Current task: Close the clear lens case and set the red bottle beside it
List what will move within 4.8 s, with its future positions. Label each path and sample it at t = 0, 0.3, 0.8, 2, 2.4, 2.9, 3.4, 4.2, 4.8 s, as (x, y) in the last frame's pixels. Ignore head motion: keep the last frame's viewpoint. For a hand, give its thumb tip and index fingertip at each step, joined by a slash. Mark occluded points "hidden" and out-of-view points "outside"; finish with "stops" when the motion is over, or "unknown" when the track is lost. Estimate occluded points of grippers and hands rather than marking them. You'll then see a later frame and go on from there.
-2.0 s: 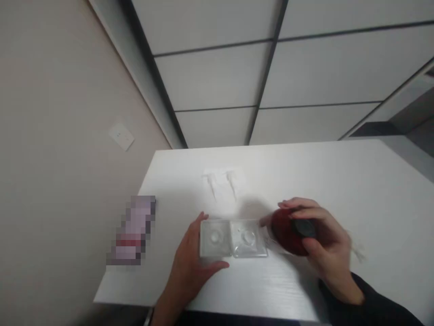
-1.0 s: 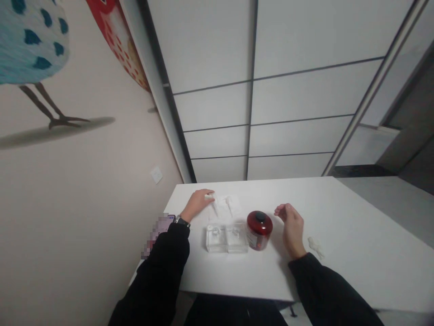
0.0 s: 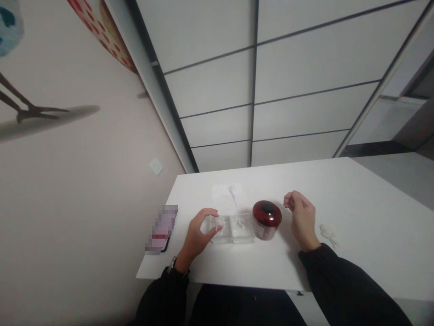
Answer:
crumpled white tissue: (328, 235) (328, 235) (328, 235) (328, 235) (322, 227) (315, 217) (255, 180) (226, 206) (228, 209)
left hand: (220, 225)/(217, 218) (222, 231)/(217, 210) (222, 231)/(211, 200) (224, 230)/(217, 211) (222, 228)/(221, 217) (223, 229)/(218, 220) (221, 230)/(223, 221) (220, 235)/(218, 220) (225, 238)/(218, 219)
right hand: (293, 190)/(286, 201) (289, 190)/(284, 200) (284, 190)/(282, 201) (279, 191)/(279, 202) (330, 205)/(327, 206) (309, 220)/(309, 216) (252, 175)/(249, 179) (226, 210)/(225, 211) (223, 215)/(225, 216)

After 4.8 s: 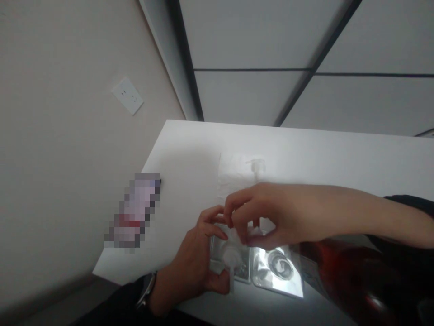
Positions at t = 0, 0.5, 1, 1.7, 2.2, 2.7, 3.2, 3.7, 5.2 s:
white pump dispenser head: (257, 169) (257, 169) (257, 169) (262, 164) (341, 310) (291, 281) (288, 269) (280, 261) (278, 261)
crumpled white tissue: (254, 230) (368, 208) (401, 241) stops
left hand: (231, 267)/(224, 236) (253, 294)/(245, 232) (247, 288)/(244, 236) (246, 283)/(245, 225) (250, 289)/(249, 227) (257, 286)/(251, 205) (258, 286)/(250, 202) (255, 280)/(249, 201) (255, 283)/(250, 203)
right hand: (242, 246)/(249, 256) (370, 224)/(365, 215) (337, 204)/(317, 188) (278, 165)/(266, 148) outside/(331, 287) (312, 295)/(281, 292) (292, 294)/(271, 255) (287, 282)/(264, 249) (277, 283)/(265, 252)

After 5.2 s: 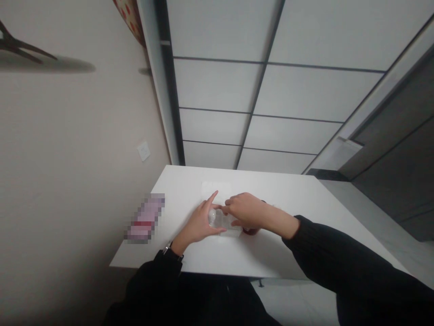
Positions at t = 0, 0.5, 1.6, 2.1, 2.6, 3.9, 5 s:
left hand: (224, 231)/(217, 190) (224, 230)/(218, 190) (223, 228)/(219, 193) (223, 224)/(220, 192) (225, 226)/(221, 195) (225, 226)/(219, 210) (226, 226)/(216, 201)
right hand: (232, 223)/(226, 213) (234, 220)/(232, 212) (282, 211)/(279, 195) (246, 231)/(252, 208) (242, 233)/(251, 208) (242, 228)/(252, 206) (252, 233)/(268, 204)

